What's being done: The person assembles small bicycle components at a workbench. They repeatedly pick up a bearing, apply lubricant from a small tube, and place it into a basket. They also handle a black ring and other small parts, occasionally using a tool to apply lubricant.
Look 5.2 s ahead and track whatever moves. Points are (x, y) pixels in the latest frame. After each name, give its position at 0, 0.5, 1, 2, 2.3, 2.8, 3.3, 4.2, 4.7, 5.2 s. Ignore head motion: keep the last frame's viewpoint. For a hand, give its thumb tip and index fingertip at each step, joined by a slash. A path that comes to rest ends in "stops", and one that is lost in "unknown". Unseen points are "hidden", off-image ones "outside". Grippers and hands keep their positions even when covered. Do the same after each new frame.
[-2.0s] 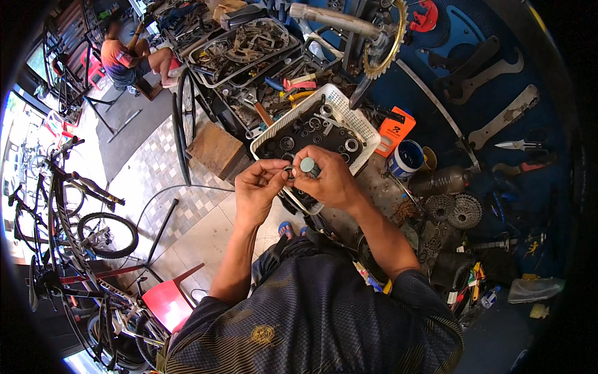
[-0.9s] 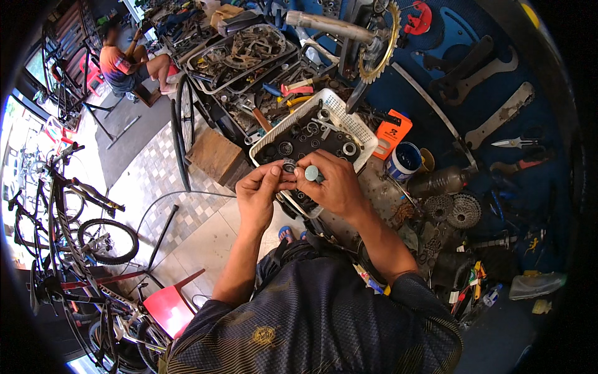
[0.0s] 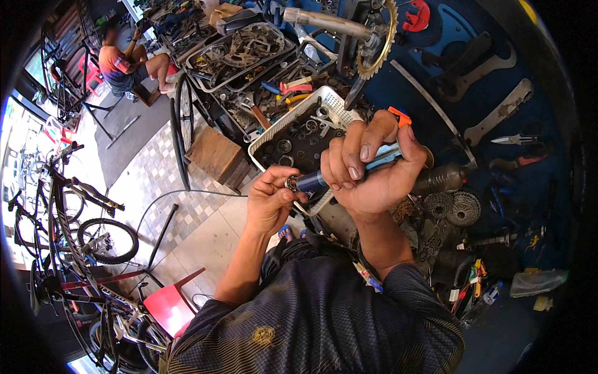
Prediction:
blue grease syringe: (348, 168) (347, 166) (342, 171) (306, 146) (305, 149) (310, 142) (301, 190) (306, 168) (374, 184) (405, 192)
small metal bearing cone: (292, 183) (298, 185) (298, 188) (267, 174) (269, 173) (273, 169) (278, 166) (284, 172) (301, 169) hidden
left hand: (287, 194)/(293, 172) (290, 190)/(299, 173) (290, 187)/(304, 174) (261, 179)/(265, 168) (263, 177)/(269, 166) (267, 172)/(272, 163) (274, 171)/(279, 160) (278, 172)/(283, 168) (301, 166)/(300, 165) (306, 142)/(303, 143)
right hand: (419, 121)/(371, 157) (411, 121)/(368, 156) (398, 124)/(354, 163) (307, 150)/(303, 144) (303, 160)/(302, 148) (300, 145)/(300, 140) (295, 179)/(283, 169) (288, 176)/(293, 169) (357, 184)/(359, 179) (390, 187)/(392, 182)

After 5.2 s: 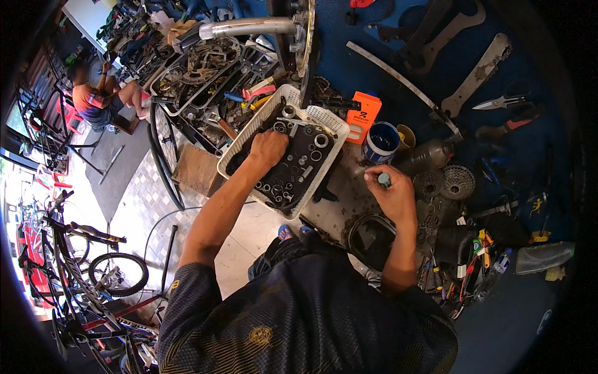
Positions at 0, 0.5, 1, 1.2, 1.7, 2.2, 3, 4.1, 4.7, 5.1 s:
blue grease syringe: (384, 180) (384, 175) (385, 170) (364, 174) (313, 165) (310, 165) hidden (306, 126) (307, 139) (299, 152)
small metal bearing cone: hidden hidden (289, 150) (275, 168) (266, 176) (273, 178) (281, 184) (244, 187) (234, 198) (233, 191)
left hand: (278, 145)/(276, 146) (311, 148)/(310, 144) (293, 152)/(286, 152) (269, 168)/(268, 168) (258, 182)/(262, 167) (265, 183)/(274, 166) (267, 184)/(286, 174) (231, 192)/(247, 178) (225, 203)/(235, 190) (225, 196)/(233, 184)
right hand: (368, 178)/(369, 172) (367, 170)/(369, 165) (361, 162)/(359, 163) (419, 141)/(367, 160) (384, 113)/(334, 143) (368, 114)/(326, 126) unknown

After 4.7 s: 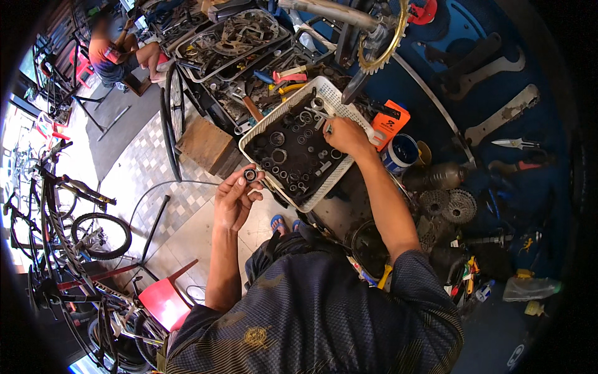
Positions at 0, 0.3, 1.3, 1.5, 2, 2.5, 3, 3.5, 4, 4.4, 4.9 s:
blue grease syringe: (330, 132) (319, 142) (327, 134) (315, 144) (308, 149) (306, 152) (310, 150) (316, 153) (316, 155) (315, 158) (323, 159)
small metal bearing cone: (250, 175) (250, 168) (265, 165) (275, 161) (281, 162) (280, 163) (277, 162) (285, 158) stops
left hand: (241, 178)/(252, 166) (241, 171)/(251, 160) (256, 166)/(265, 158) (266, 162)/(275, 156) (273, 164)/(278, 156) (275, 165)/(277, 159) (271, 158)/(274, 157) (278, 162)/(281, 154) (277, 158)/(281, 163) stops
right hand: (328, 136)/(326, 132) (319, 150)/(320, 145) (317, 144)/(322, 142) (295, 155)/(300, 152) (284, 161)/(293, 158) (285, 165)/(291, 159) (283, 163)/(286, 160) (289, 158)/(294, 154) (289, 157)/(294, 154) (288, 163)/(293, 158) (292, 164)/(293, 150)

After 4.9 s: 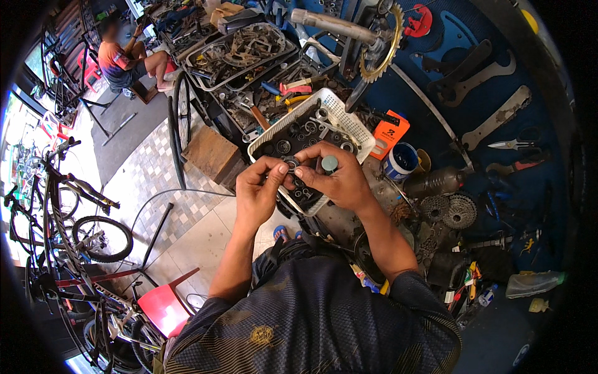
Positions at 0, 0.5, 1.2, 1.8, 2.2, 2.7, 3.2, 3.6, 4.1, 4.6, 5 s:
blue grease syringe: (329, 165) (327, 194) (344, 191) (324, 179) (369, 153) (352, 155) (351, 154) (344, 156) (353, 156) (322, 170) (321, 171)
small metal bearing cone: (291, 165) (290, 173) (300, 175) (294, 173) (286, 166) (298, 175) (302, 178) (303, 180) (307, 179) (271, 173) (279, 172)
left hand: (285, 167)/(289, 169) (285, 179)/(289, 166) (299, 195)/(295, 175) (283, 174)/(285, 170) (277, 171)/(282, 151) (290, 181)/(292, 162) (292, 181)/(297, 166) (294, 179)/(302, 167) (294, 179)/(302, 167) (262, 176)/(267, 163) (268, 175)/(275, 162)
right hand: (301, 170)/(301, 158) (305, 182)/(294, 161) (300, 187)/(301, 171) (297, 181)/(303, 162) (424, 113)/(385, 126) (408, 111)/(382, 115) (402, 110)/(371, 112) (396, 111)/(362, 116) (397, 118)/(354, 118) (325, 179)/(327, 171) (320, 174)/(325, 170)

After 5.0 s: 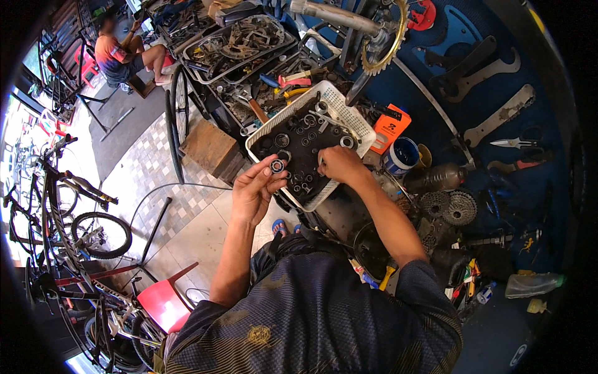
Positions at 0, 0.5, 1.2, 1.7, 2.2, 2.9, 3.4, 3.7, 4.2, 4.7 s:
blue grease syringe: (320, 166) (311, 151) (313, 177) (319, 179) (327, 150) (339, 133) stops
small metal bearing cone: (278, 166) (284, 164) (289, 187) (296, 183) hidden hidden hidden hidden hidden hidden
black metal ring: (282, 140) (282, 140) (282, 140) (282, 140) (282, 140) (285, 135) (286, 131) (287, 129) (281, 142) (291, 147)
tiny metal part: hidden hidden hidden hidden hidden hidden hidden hidden (313, 156) (325, 129)
left hand: (266, 169)/(274, 157) (276, 167)/(280, 157) (284, 187)/(285, 185) (293, 187)/(293, 180) (279, 153)/(277, 137) (282, 140)/(280, 141) (284, 139)/(282, 131) (289, 137)/(281, 120) (273, 141)/(280, 129) (274, 146)/(289, 135)
right hand: (319, 168)/(324, 164) (287, 164)/(297, 157) (292, 187)/(296, 182) (299, 186)/(306, 180) (325, 155)/(330, 150) (324, 140)/(317, 128) (314, 155)/(312, 143) (313, 159)/(309, 151) (314, 158)/(316, 153) (328, 135)/(330, 129)

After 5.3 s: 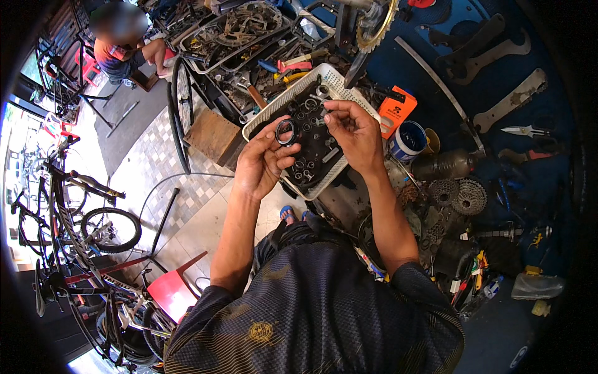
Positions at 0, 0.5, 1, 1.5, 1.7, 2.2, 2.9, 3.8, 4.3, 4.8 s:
black metal ring: (286, 132) (281, 132) (279, 127) (242, 144) (238, 163) (239, 173) stops
tiny metal part: (325, 112) (324, 114) (317, 128) (319, 124) (320, 124) hidden hidden hidden hidden hidden
left hand: (269, 134)/(285, 118) (280, 136)/(286, 117) (255, 124)/(288, 116) (225, 148)/(240, 140) (223, 165)/(237, 158) (225, 176)/(238, 169) stops
right hand: (326, 119)/(327, 105) (326, 124)/(326, 111) (321, 136)/(323, 125) (325, 134)/(325, 127) (325, 133)/(324, 129) (312, 153)/(311, 147) (303, 172)/(301, 155) (324, 118)/(315, 113) (327, 136)/(321, 127) (306, 125)/(305, 117)

